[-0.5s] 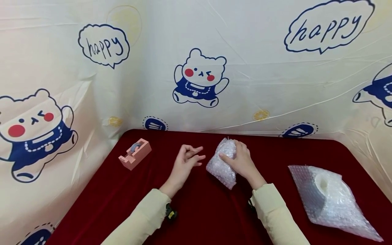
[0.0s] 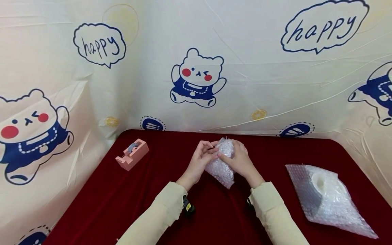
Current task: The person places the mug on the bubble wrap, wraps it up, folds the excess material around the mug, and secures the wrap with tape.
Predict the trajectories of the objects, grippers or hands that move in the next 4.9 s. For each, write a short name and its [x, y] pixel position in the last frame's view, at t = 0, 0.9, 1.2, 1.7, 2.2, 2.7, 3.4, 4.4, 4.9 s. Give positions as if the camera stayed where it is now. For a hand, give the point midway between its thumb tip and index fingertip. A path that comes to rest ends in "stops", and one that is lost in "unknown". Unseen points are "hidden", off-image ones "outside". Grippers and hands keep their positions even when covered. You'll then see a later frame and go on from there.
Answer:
strip of clear tape: [212, 146] [220, 144] [222, 143] [225, 145] [226, 143] [227, 143] stops
left hand: [209, 151] [212, 153] [213, 154] [215, 154] [216, 150] [216, 151] [217, 152] [213, 151] [218, 146]
right hand: [220, 147] [222, 142] [222, 143] [225, 145] [228, 142] [229, 140] stops

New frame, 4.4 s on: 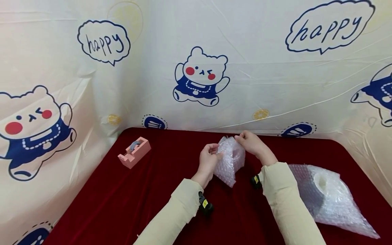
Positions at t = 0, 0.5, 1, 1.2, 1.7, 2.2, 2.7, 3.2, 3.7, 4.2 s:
left hand: [216, 150] [221, 145] [223, 149] [225, 147] [226, 148] [227, 146] [225, 148] [228, 148] [226, 146] unknown

